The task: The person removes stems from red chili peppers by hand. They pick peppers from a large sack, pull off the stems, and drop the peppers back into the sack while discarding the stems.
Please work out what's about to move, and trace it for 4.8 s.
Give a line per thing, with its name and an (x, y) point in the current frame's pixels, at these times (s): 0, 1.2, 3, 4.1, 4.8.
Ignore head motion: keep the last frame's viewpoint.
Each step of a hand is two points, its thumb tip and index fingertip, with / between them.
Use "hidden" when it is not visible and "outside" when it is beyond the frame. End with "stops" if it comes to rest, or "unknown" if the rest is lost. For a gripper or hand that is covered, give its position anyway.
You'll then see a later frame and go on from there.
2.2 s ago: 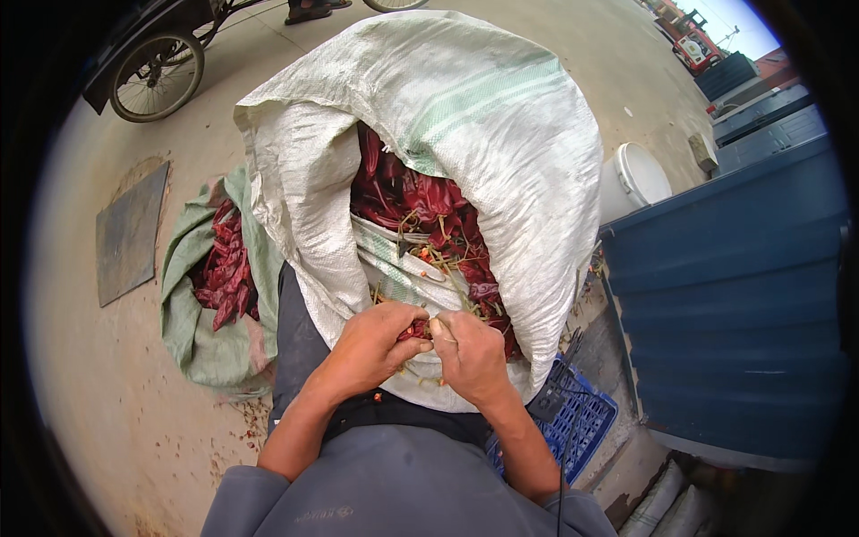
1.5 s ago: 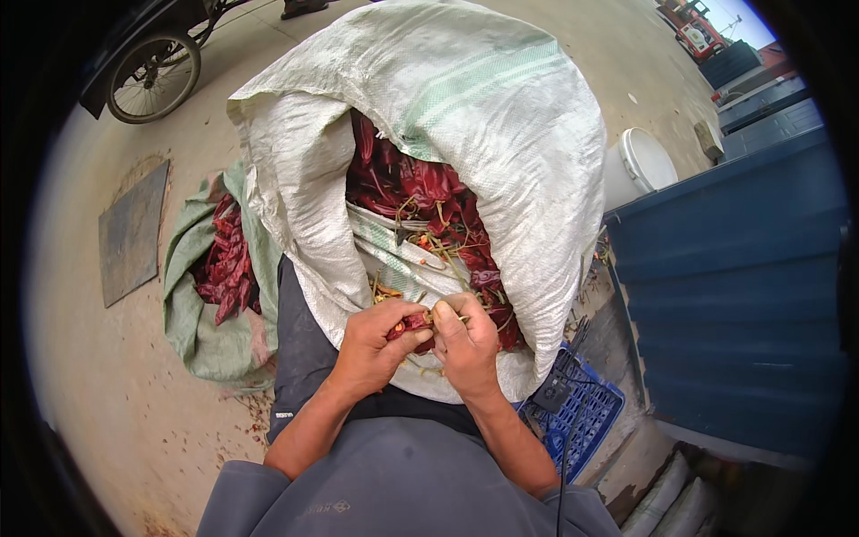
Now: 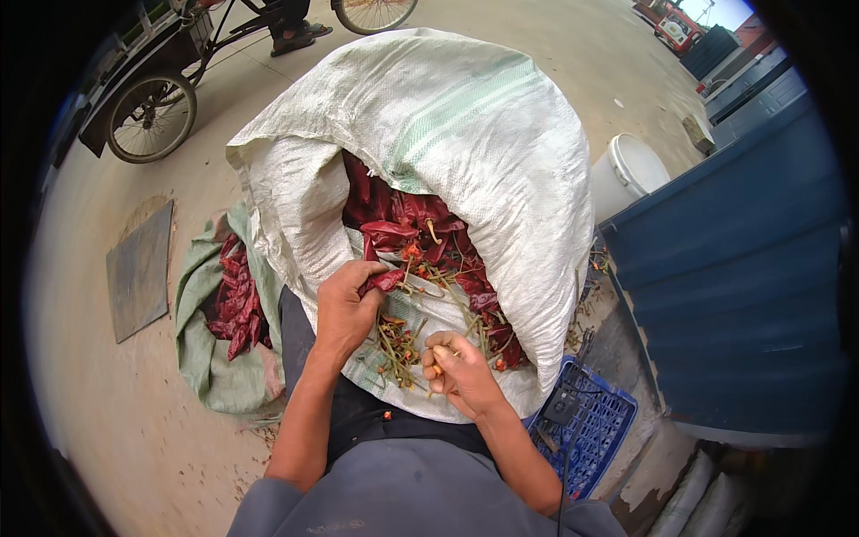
bunch of dark red chili peppers: (381, 279) (396, 372) (353, 366) hidden (377, 410)
dark red chili pepper: (389, 234) (389, 234) (354, 358) hidden hidden
orange-red chili pepper: hidden (388, 319) (395, 319) (396, 373) (391, 393)
left hand: (383, 288)/(383, 269) (403, 382)/(404, 365) (372, 361)/(364, 353) (388, 379)/(392, 360) (397, 400)/(398, 391)
right hand: (439, 345)/(429, 347) (404, 358)/(410, 365) (414, 331)/(420, 333) (402, 385)/(414, 370) (408, 379)/(406, 387)

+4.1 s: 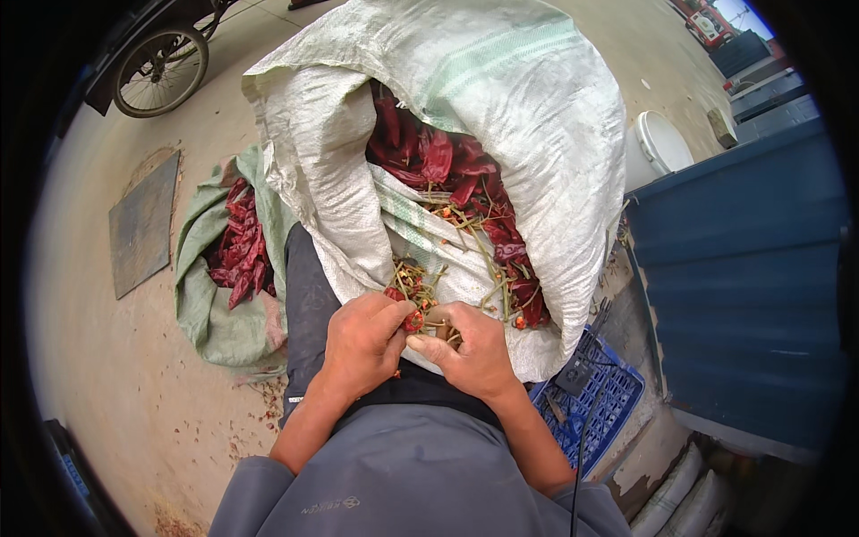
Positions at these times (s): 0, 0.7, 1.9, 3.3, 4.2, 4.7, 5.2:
bunch of dark red chili peppers: hidden (388, 362) (388, 373) (345, 330) hidden hidden hidden
orange-red chili pepper: (412, 322) (405, 344) (403, 350) (378, 325) hidden hidden hidden
small red chili pepper: (395, 294) (395, 294) (395, 294) (395, 294) (392, 295) (399, 301) (419, 308)
left hand: (402, 328)/(409, 307) (411, 352)/(412, 342) (405, 353)/(409, 343) (378, 329)/(379, 321) (376, 301)/(375, 284) (385, 306)/(384, 301) (415, 310)/(415, 299)
right hand: (418, 335)/(432, 320) (425, 329)/(422, 338) (472, 302)/(463, 315) (397, 324)/(388, 321) (462, 309)/(455, 332) (438, 323)/(436, 327) (425, 322)/(427, 310)

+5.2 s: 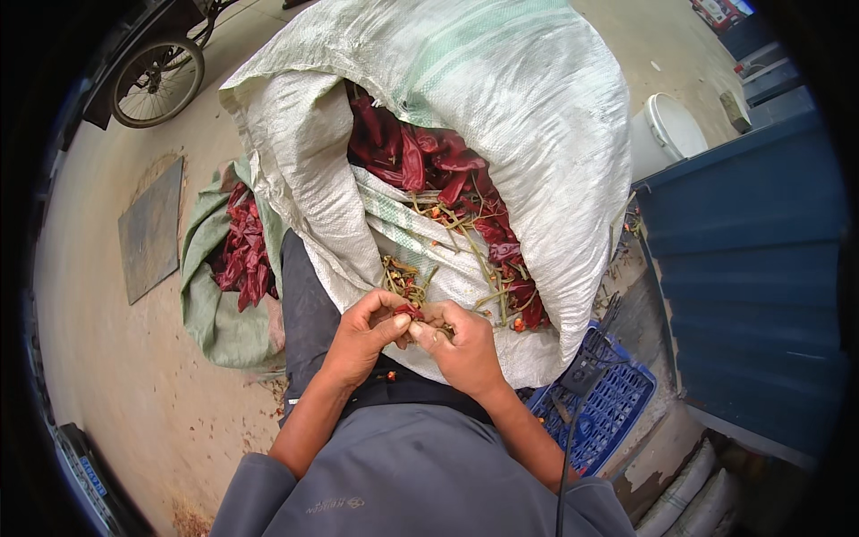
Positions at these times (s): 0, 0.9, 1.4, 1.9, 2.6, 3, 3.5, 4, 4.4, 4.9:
small red chili pepper: (409, 314) (420, 314) (426, 320) (419, 312) hidden hidden hidden hidden hidden hidden
left hand: (405, 316)/(408, 304) (417, 313)/(415, 304) (417, 311)/(419, 299) (412, 307)/(406, 295) (429, 329)/(431, 317) (436, 337)/(445, 329) (422, 359)/(429, 348) (416, 364)/(419, 356) (419, 371)/(421, 360) (393, 344)/(394, 353)
right hand: (415, 328)/(419, 314) (441, 321)/(446, 313) (443, 321)/(438, 319) (432, 320)/(441, 310) (434, 344)/(444, 335) (440, 355)/(444, 340) (435, 368)/(435, 351) (425, 374)/(423, 365) (429, 377)/(435, 374) (560, 315)/(569, 308)

